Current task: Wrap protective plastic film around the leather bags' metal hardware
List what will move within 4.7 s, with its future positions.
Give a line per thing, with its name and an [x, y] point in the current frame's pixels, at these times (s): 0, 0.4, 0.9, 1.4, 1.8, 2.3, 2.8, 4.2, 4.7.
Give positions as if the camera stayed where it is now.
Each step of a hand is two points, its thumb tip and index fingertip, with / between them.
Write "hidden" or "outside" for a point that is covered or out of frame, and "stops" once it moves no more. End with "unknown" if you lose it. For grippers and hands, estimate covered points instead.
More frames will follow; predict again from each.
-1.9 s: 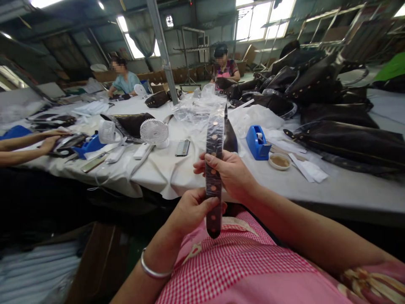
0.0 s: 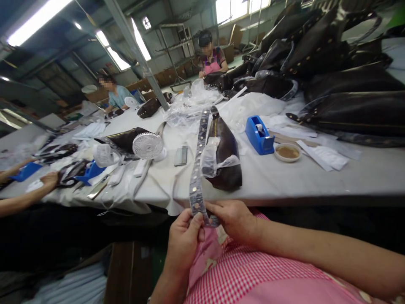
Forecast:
dark brown leather bag with film-wrapped studded strap: [222, 155] [220, 156] [213, 159] [214, 164] [217, 160] [222, 157] [223, 156] [235, 161] [234, 164]
left hand: [202, 212]/[203, 217] [207, 226]/[207, 226] [198, 223]/[201, 222] [199, 234]/[203, 220] [193, 213]/[197, 212] [196, 220]/[202, 215] [205, 212]/[209, 207] [216, 136]/[217, 158] [222, 144]/[223, 149]
right hand: [214, 217]/[200, 210] [208, 225]/[208, 223] [204, 219]/[202, 219] [198, 222]/[199, 228] [201, 226]/[204, 227] [199, 217]/[203, 225] [200, 191]/[207, 202] [221, 157]/[225, 167] [223, 118]/[227, 134]

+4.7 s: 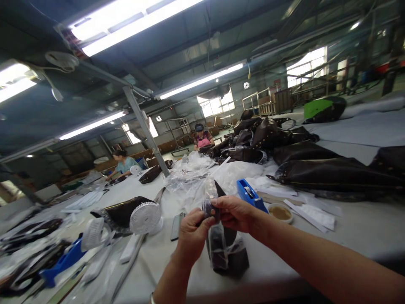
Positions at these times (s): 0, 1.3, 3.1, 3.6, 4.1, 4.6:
dark brown leather bag with film-wrapped studded strap: [225, 236] [217, 225] outside outside outside outside
left hand: [214, 218]/[216, 223] [206, 191]/[208, 197] [201, 242]/[205, 248] [189, 263]/[208, 267] [197, 261]/[206, 270] [208, 283]/[214, 272]
right hand: [212, 200]/[217, 210] [208, 201]/[209, 202] [198, 301]/outside outside outside [205, 280]/[207, 284]

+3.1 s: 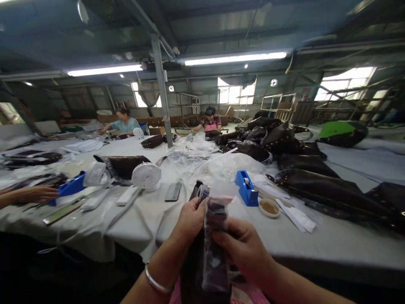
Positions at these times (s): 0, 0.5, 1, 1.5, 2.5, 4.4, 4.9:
dark brown leather bag with film-wrapped studded strap: [204, 249] [198, 253] [197, 247] [199, 243] [206, 230] hidden [224, 217]
small protective paper strip: hidden hidden hidden hidden hidden [284, 200] [261, 202]
left hand: [210, 201]/[210, 207] [197, 212]/[209, 222] [203, 214]/[207, 224] [213, 229]/[214, 226] [199, 223]/[199, 231] unknown
right hand: [211, 236]/[210, 241] [203, 248]/[207, 257] [213, 274]/[213, 278] [211, 227]/[209, 232] [230, 232]/[228, 237] [285, 204]/[287, 205] [263, 204]/[262, 215]

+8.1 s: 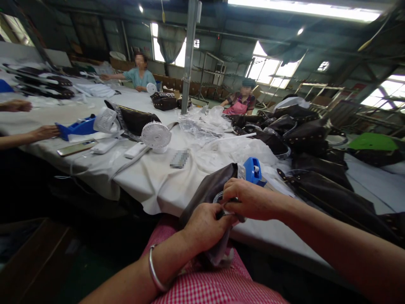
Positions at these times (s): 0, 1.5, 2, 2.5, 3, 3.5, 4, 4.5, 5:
dark brown leather bag with film-wrapped studded strap: [209, 211] [221, 199] [226, 196] [231, 194] [223, 195] [219, 195] [219, 199] [221, 198] [226, 195]
small protective paper strip: [227, 211] [222, 194] [225, 195] [229, 195] [230, 194] [237, 199] [243, 206] [238, 199] [226, 190]
left hand: [238, 216]/[235, 221] [225, 195]/[219, 204] unknown
right hand: [227, 205]/[231, 213] [275, 164]/[271, 163] [267, 169]/[267, 170] [265, 179]/[265, 181] [252, 193]/[250, 202] [241, 201]/[241, 210] [243, 200]/[256, 218] [243, 203]/[244, 208] [241, 199]/[242, 204]

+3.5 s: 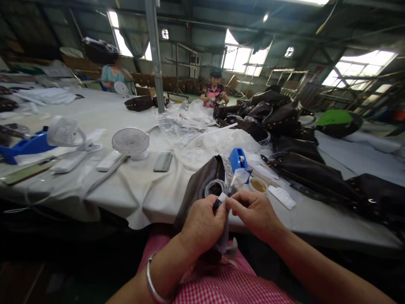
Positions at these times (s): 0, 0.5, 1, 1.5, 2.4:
small protective paper strip: [223, 198] [230, 204] [224, 198] [210, 192] [189, 186]
left hand: [224, 203]/[223, 213] [230, 209]/[230, 217] [225, 205]/[225, 210] [214, 194]/[210, 203] [192, 188]/[184, 189]
right hand: [227, 200]/[228, 210] [230, 198]/[244, 214] [229, 202]/[232, 206] [227, 197]/[229, 201] [218, 194]/[217, 200]

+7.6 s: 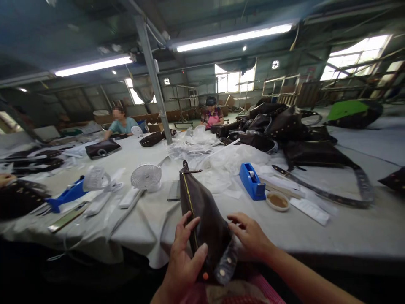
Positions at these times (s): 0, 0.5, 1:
left hand: [201, 243]/[200, 221] [205, 247]/[210, 227] unknown
right hand: [230, 228]/[225, 222] [224, 225]/[226, 226] [247, 219]/[243, 220]

